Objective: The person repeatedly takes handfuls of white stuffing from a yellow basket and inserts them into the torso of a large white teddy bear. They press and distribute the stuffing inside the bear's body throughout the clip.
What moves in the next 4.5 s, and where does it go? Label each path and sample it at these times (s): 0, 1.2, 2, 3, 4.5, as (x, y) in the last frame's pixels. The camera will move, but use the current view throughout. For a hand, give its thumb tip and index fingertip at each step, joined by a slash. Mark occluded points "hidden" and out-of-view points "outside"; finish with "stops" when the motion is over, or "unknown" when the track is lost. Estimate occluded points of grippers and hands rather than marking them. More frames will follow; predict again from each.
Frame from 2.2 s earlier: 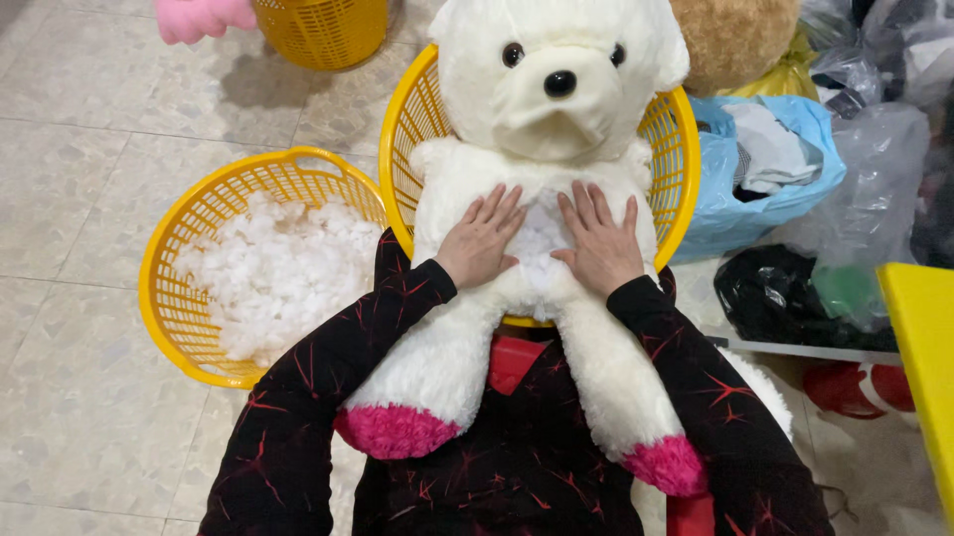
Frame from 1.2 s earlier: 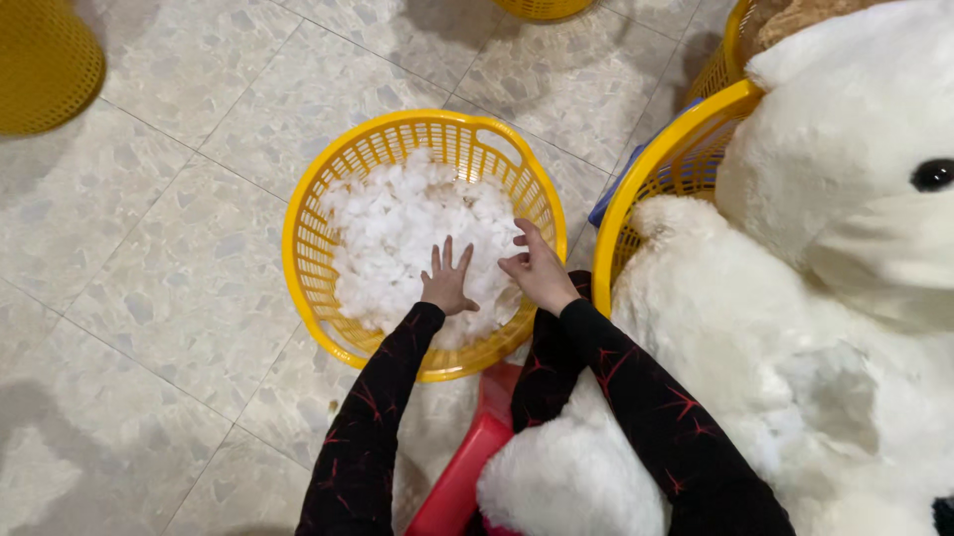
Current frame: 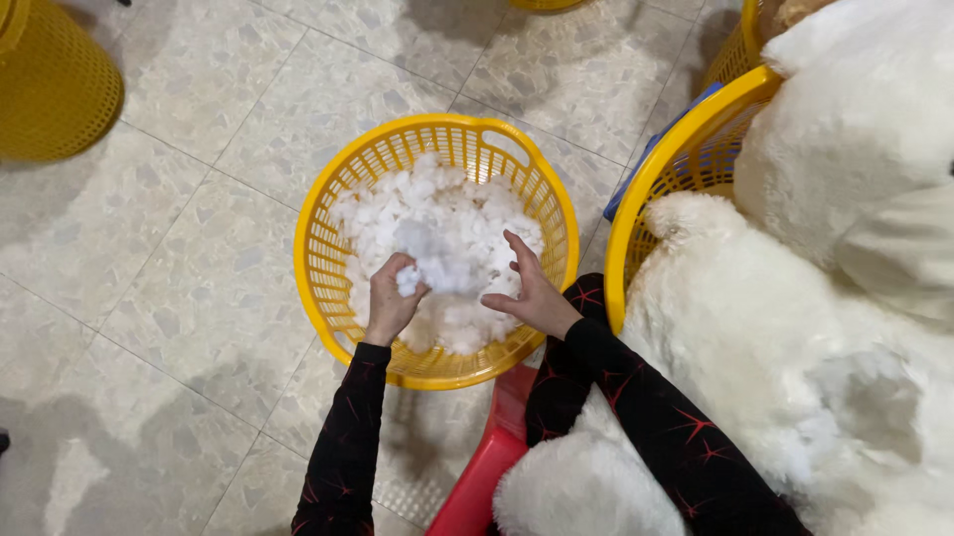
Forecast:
large white teddy bear: (842, 313) (835, 300) (840, 317) (869, 332) (804, 293)
handful of white stuffing: (437, 259) (882, 386) (898, 407) (906, 413) (799, 381)
left hand: (423, 282)/(416, 271) (791, 368)/(816, 357) (827, 405)/(862, 396) (824, 456)/(883, 351) (752, 361)/(744, 359)
right hand: (482, 296)/(504, 228) (856, 486)/outside (853, 502)/(949, 434) (893, 486)/outside (844, 399)/(841, 398)

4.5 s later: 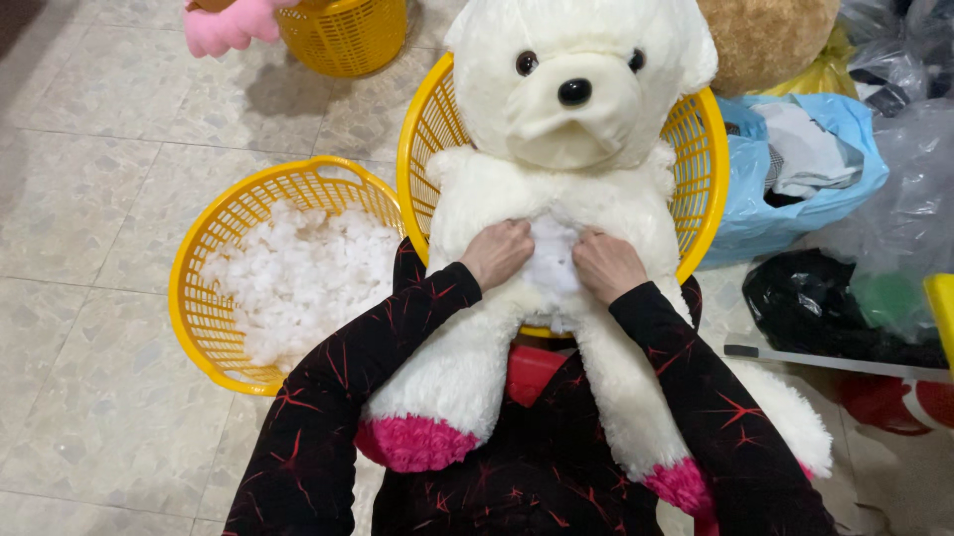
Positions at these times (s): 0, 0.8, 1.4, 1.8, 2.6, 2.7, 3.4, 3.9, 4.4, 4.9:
handful of white stuffing: (553, 259) (561, 245) (573, 242) (587, 237) (555, 240) (557, 243) (574, 255) (586, 252) hidden hidden
left hand: (518, 256)/(515, 257) (552, 308)/(566, 248) (566, 252)/(563, 222) (569, 281)/(582, 232) (520, 255)/(538, 253) (523, 269)/(525, 269) (543, 253)/(557, 226) (571, 251)/(573, 233) (590, 295)/(575, 276) (604, 277)/(595, 288)
right hand: (583, 260)/(584, 262) (577, 287)/(574, 255) (620, 223)/(630, 224) (621, 231)/(630, 215) (566, 281)/(554, 263) (583, 278)/(577, 260) (590, 232)/(603, 224) (617, 228)/(618, 224) (662, 231)/(677, 211) (651, 239)/(654, 226)

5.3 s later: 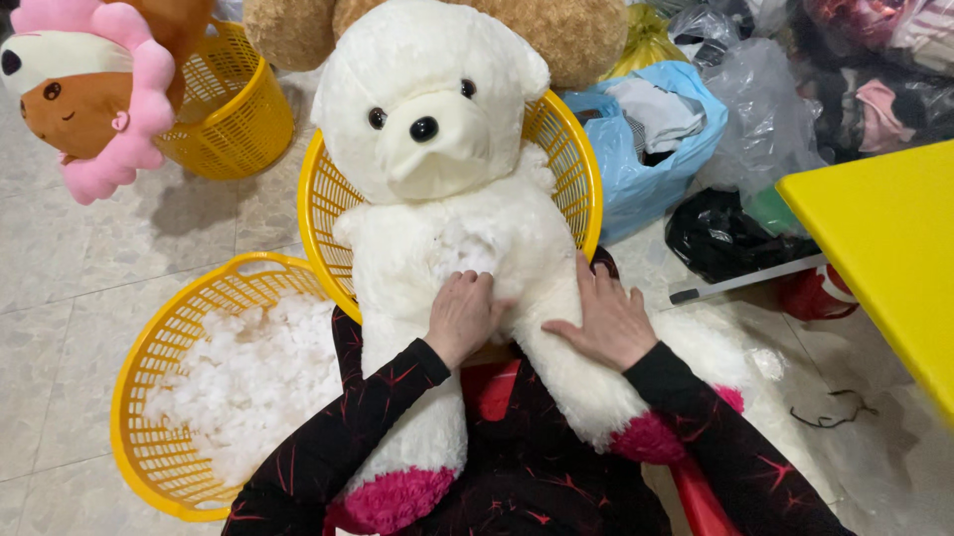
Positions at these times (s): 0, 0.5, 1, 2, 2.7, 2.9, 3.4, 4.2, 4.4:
left hand: (504, 301)/(487, 292) (516, 295)/(521, 300) (502, 295)/(489, 297) (428, 286)/(440, 278) (406, 271)/(413, 257) (402, 287)/(406, 264) (438, 324)/(410, 269) (504, 267)/(492, 221) (469, 243)/(474, 218)
right hand: (551, 326)/(592, 255) (554, 359)/(593, 287) (556, 355)/(595, 290) (444, 339)/(455, 322) (446, 322)/(454, 303) (465, 304)/(464, 276) (435, 311)/(438, 271) (499, 277)/(501, 239) (531, 216)/(534, 203)

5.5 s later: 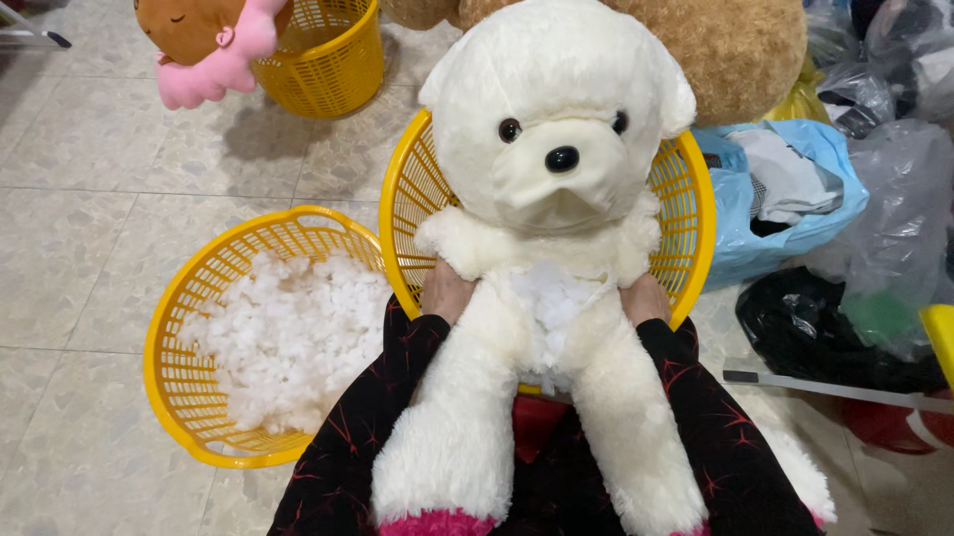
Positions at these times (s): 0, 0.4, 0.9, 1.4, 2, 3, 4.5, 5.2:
left hand: (484, 271)/(456, 254) (501, 265)/(465, 218) (529, 310)/(505, 293) (508, 296)/(504, 298) (522, 289)/(517, 289) (538, 292)/(538, 284) (545, 264)/(536, 269) (540, 250)/(535, 266)
right hand: (616, 285)/(635, 286) (613, 268)/(661, 221) (559, 300)/(583, 263) (539, 329)/(545, 299) (545, 314)/(546, 275) (588, 295)/(603, 296) (569, 302)/(566, 290) (563, 357)/(563, 343)

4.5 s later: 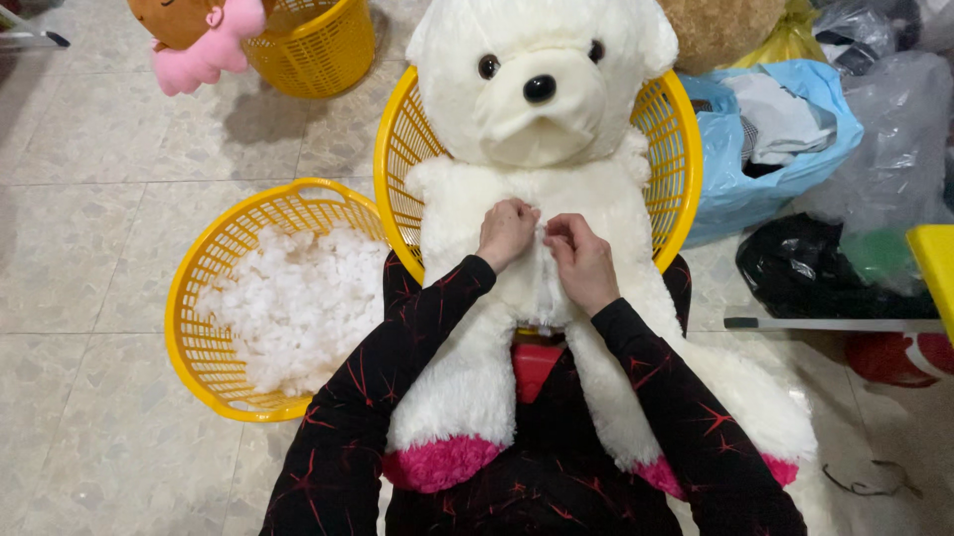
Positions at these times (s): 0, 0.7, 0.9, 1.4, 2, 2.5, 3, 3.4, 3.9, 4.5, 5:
left hand: (535, 210)/(527, 217) (531, 200)/(527, 215) (529, 201)/(526, 216) (529, 207)/(523, 215) (499, 229)/(501, 212) (543, 277)/(548, 258) (543, 294)/(548, 276) (527, 261)/(534, 251) (532, 260)/(515, 205) (448, 291)/(454, 258) (334, 349)/(283, 338)
right hand: (556, 236)/(553, 225) (554, 290)/(554, 278) (542, 364)/(542, 341) (525, 332)/(527, 330) (576, 269)/(588, 247) (586, 219)/(594, 216) (593, 218)/(591, 202) (573, 230)/(566, 208) (545, 248)/(566, 191) (427, 234)/(425, 206) (340, 272)/(337, 254)

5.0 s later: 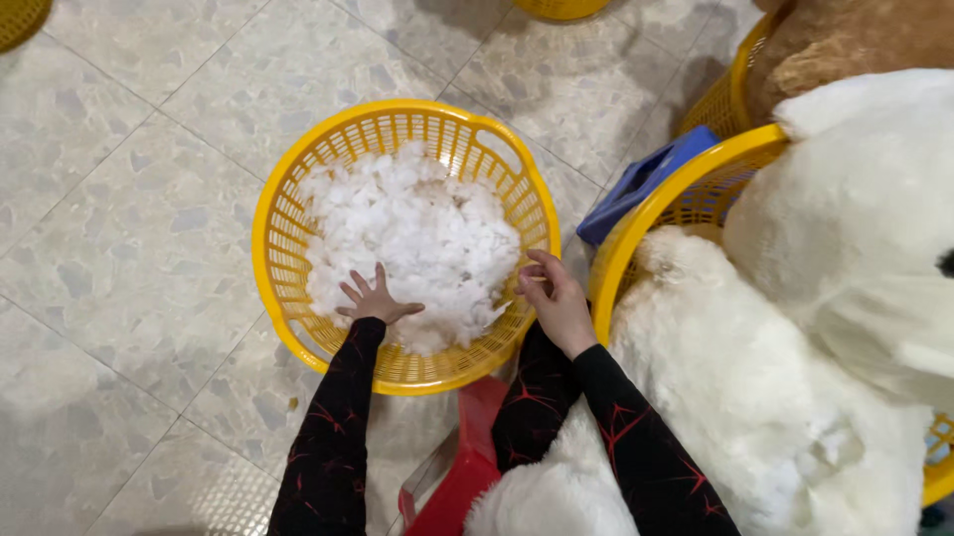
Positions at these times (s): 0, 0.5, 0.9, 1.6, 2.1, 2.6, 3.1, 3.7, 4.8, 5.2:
large white teddy bear: (827, 372) (827, 372) (827, 372) (827, 372) (839, 390) (845, 396) (824, 380) (812, 377) (835, 393) (829, 388)
handful of white stuffing: hidden (438, 283) (444, 250) (848, 448) (843, 484) (861, 486) (827, 461) (802, 467) (823, 474) (811, 457)
left hand: (424, 310)/(376, 261) (437, 294)/(433, 286) (445, 261)/(448, 232) (823, 462)/(833, 440) (791, 459)/(842, 443) (803, 501)/(917, 435) (787, 472)/(778, 465) (791, 423)/(795, 421) (797, 486)/(826, 473) (781, 442)/(761, 427)
right hand: (523, 279)/(527, 251) (515, 290)/(521, 259) (584, 265)/(560, 242) (852, 478)/(873, 439) outside/(918, 473) (857, 511)/(881, 481) (821, 495)/(834, 477) (823, 513)/(828, 505) (824, 527)/(835, 507) (850, 480)/(873, 436)

